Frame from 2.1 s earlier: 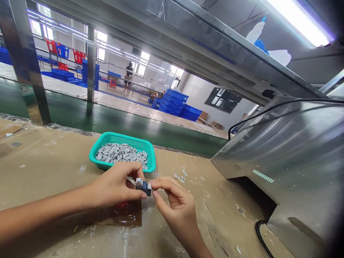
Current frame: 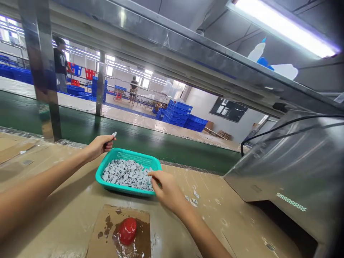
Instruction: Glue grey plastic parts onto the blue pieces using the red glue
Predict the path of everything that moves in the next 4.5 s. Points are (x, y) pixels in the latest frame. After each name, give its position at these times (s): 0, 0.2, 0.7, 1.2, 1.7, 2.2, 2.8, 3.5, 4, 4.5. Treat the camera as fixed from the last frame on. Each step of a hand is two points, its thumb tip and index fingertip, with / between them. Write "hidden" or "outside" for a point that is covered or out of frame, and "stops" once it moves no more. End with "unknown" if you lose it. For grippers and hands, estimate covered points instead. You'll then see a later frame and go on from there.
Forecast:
blue plastic piece: (112, 137) (109, 134) (107, 138) (95, 134) (65, 122) stops
left hand: (114, 137)/(116, 141) (115, 137)/(113, 139) (112, 140)/(107, 132) (107, 139)/(111, 131) (151, 166)/(151, 159) (152, 166)/(145, 155) (150, 162)/(148, 154) stops
right hand: (154, 181)/(147, 178) (152, 179)/(144, 180) (152, 176)/(142, 172) (153, 172)/(142, 167) (154, 171)/(152, 150) (150, 169)/(149, 149) (148, 166)/(144, 160) (148, 165)/(148, 164) stops

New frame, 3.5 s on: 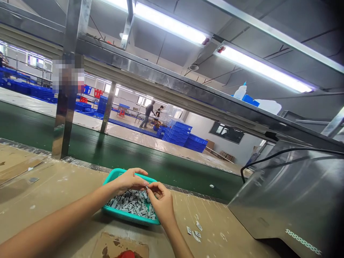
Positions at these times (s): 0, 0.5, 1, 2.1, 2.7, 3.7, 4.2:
small grey plastic part: (147, 188) hidden hidden (145, 188) (146, 187) (155, 189) (160, 190)

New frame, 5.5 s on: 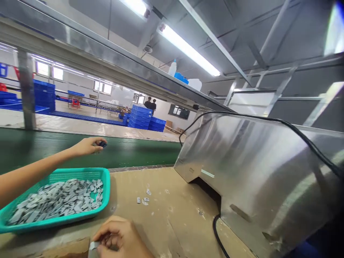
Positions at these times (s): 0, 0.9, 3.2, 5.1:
blue plastic piece: (102, 144) (47, 181) (67, 203) (51, 207)
small grey plastic part: (94, 246) (84, 256) (80, 256) (60, 202)
left hand: (103, 149)/(105, 145) (57, 185)/(61, 173) (67, 207)/(77, 190) (64, 205)/(77, 192)
right hand: (97, 251)/(89, 242) (92, 255)/outside outside (67, 214)/(53, 208)

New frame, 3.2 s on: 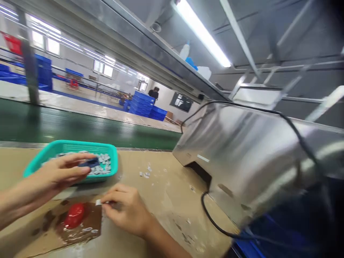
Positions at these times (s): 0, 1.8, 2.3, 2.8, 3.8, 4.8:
blue plastic piece: hidden (55, 157) (67, 138) (84, 110) (64, 126) (100, 144)
small grey plastic part: (99, 203) (86, 160) hidden hidden hidden (101, 148)
right hand: (102, 207)/(95, 206) (92, 170)/(81, 163) unknown

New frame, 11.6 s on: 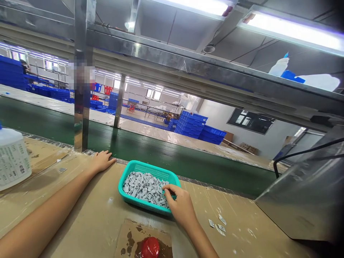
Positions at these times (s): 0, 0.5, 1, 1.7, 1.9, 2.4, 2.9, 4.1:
right hand: (167, 189)/(161, 190) (167, 188)/(160, 189) (167, 188)/(161, 189) (167, 188)/(161, 189) (167, 188)/(160, 189) (167, 188)/(161, 189) (167, 188)/(161, 189) (168, 197)/(154, 196)

